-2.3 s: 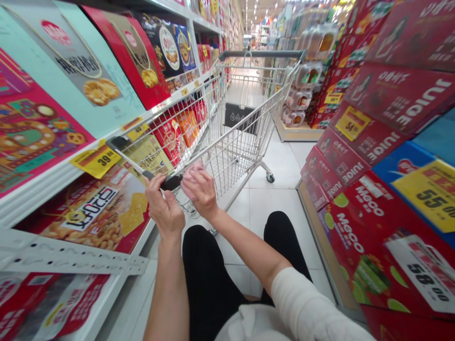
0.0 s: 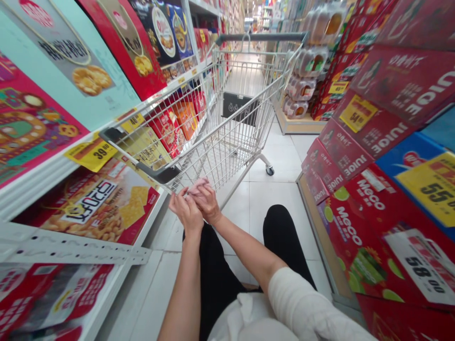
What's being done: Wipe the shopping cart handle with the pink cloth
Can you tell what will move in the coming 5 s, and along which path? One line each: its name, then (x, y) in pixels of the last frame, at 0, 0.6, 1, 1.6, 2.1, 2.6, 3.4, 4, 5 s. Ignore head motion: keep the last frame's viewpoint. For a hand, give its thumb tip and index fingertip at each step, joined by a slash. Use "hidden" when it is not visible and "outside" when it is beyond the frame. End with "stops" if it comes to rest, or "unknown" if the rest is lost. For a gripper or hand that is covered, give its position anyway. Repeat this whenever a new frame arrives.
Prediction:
metal shopping cart: (212, 120) (212, 120) (210, 120) (208, 121) (206, 123) (202, 124) (205, 121) (205, 111) (205, 111)
pink cloth: (200, 189) (213, 194) (197, 191) (215, 178) (213, 162) (215, 168) (221, 153) (231, 137) (241, 136)
left hand: (186, 198)/(188, 190) (188, 198)/(190, 191) (189, 201)/(186, 192) (165, 191)/(162, 178) (185, 176)/(191, 167) (195, 176)/(194, 162) (209, 162)/(213, 147) (222, 144)/(228, 136) (225, 136)/(225, 137)
right hand: (197, 202)/(192, 198) (213, 198)/(205, 191) (195, 198)/(191, 190) (212, 190)/(204, 179) (213, 175)/(204, 160) (220, 171)/(204, 166) (226, 155)/(211, 151) (236, 141)/(225, 136) (242, 143)/(235, 138)

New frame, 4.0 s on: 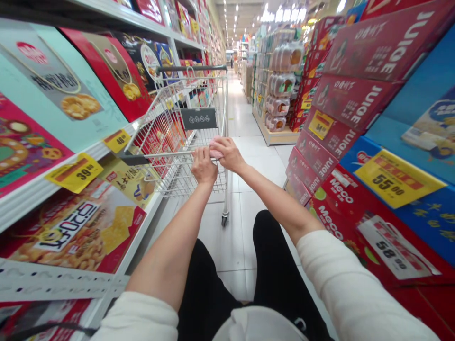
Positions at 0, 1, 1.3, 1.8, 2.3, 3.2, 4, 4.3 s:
pink cloth: (215, 151) (224, 149) (224, 159) (226, 160) (226, 167) (235, 172) (230, 193) (231, 193)
right hand: (220, 154)/(210, 150) (225, 156)/(218, 151) (225, 166)/(220, 155) (224, 168)/(223, 155) (228, 173)/(221, 165) (234, 181)/(231, 172) (233, 198)/(228, 188) (232, 197)/(229, 189)

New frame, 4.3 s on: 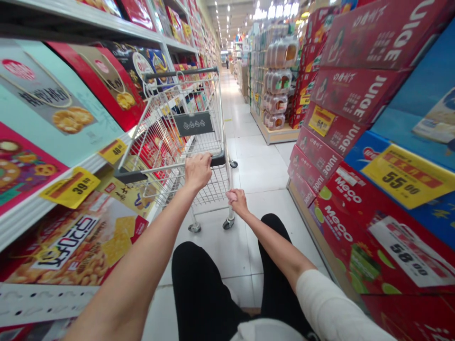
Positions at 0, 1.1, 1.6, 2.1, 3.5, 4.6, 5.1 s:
metal shopping cart: (186, 137) (189, 137) (191, 135) (194, 133) (199, 136) (196, 136) (200, 136)
pink cloth: (232, 196) (227, 151) (229, 146) (209, 151) (198, 160) (240, 152) (216, 164)
left hand: (210, 158)/(213, 159) (205, 156)/(203, 158) (193, 155)/(192, 160) (200, 153)/(198, 159) (175, 144)/(192, 154) (174, 158)/(191, 156) (188, 186)/(187, 174)
right hand: (233, 201)/(229, 192) (223, 156)/(221, 152) (228, 154)/(225, 150) (213, 155)/(206, 151) (200, 164)/(199, 161) (233, 160)/(230, 153) (214, 177)/(207, 171)

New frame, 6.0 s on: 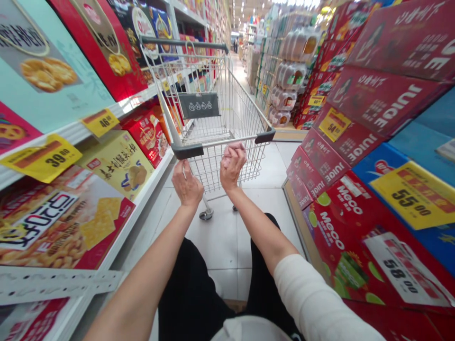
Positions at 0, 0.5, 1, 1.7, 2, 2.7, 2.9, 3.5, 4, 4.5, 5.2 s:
pink cloth: (234, 154) (242, 149) (238, 150) (215, 157) (263, 149) (264, 151) (220, 161) (211, 165) (268, 147) (259, 152) (228, 153)
left hand: (193, 177)/(188, 161) (209, 182)/(208, 165) (214, 184)/(210, 169) (208, 186)/(207, 171) (210, 187)/(208, 170) (212, 186)/(208, 170) (211, 186)/(207, 170) (210, 187)/(207, 171) (214, 186)/(210, 169) (210, 187)/(206, 170) (210, 187)/(206, 170)
right hand: (227, 160)/(228, 150) (233, 157)/(233, 148) (228, 159)/(228, 150) (215, 166)/(210, 161) (256, 154)/(256, 147) (257, 155)/(258, 149) (222, 168)/(217, 163) (215, 172)/(209, 168) (264, 155)/(263, 148) (257, 156)/(252, 154) (227, 166)/(221, 158)

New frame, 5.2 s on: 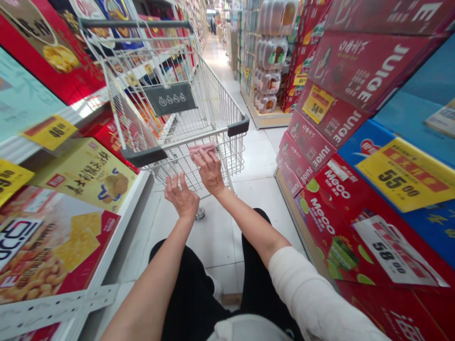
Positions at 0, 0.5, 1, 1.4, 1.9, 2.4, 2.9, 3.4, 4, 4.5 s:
pink cloth: (203, 152) (186, 164) (197, 166) (205, 177) (214, 176) (223, 172) (233, 165) (238, 151) (242, 157) (196, 175)
right hand: (203, 166)/(195, 159) (187, 180)/(182, 174) (196, 176)/(190, 173) (204, 181)/(200, 179) (212, 177)/(208, 177) (221, 173)/(217, 173) (231, 165)/(226, 165) (237, 153)/(231, 152) (242, 160)/(238, 156) (201, 180)/(194, 179)

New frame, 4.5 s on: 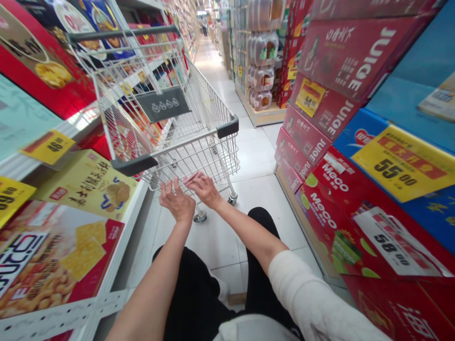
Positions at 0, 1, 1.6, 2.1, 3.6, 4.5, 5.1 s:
metal shopping cart: (171, 119) (169, 124) (173, 124) (161, 128) stops
pink cloth: (193, 179) (228, 165) (217, 170) (206, 167) (199, 154) (207, 181) (219, 181)
left hand: (185, 196)/(175, 180) (173, 165)/(180, 152) (171, 163)/(181, 156) (167, 167)/(178, 153) (152, 175)/(169, 154) (150, 176)/(171, 159) (170, 178)/(183, 162)
right hand: (198, 185)/(191, 184) (222, 172)/(222, 163) (213, 177)/(209, 171) (207, 174)/(203, 168) (198, 172)/(188, 163) (207, 192)/(201, 187) (215, 192)/(211, 187)

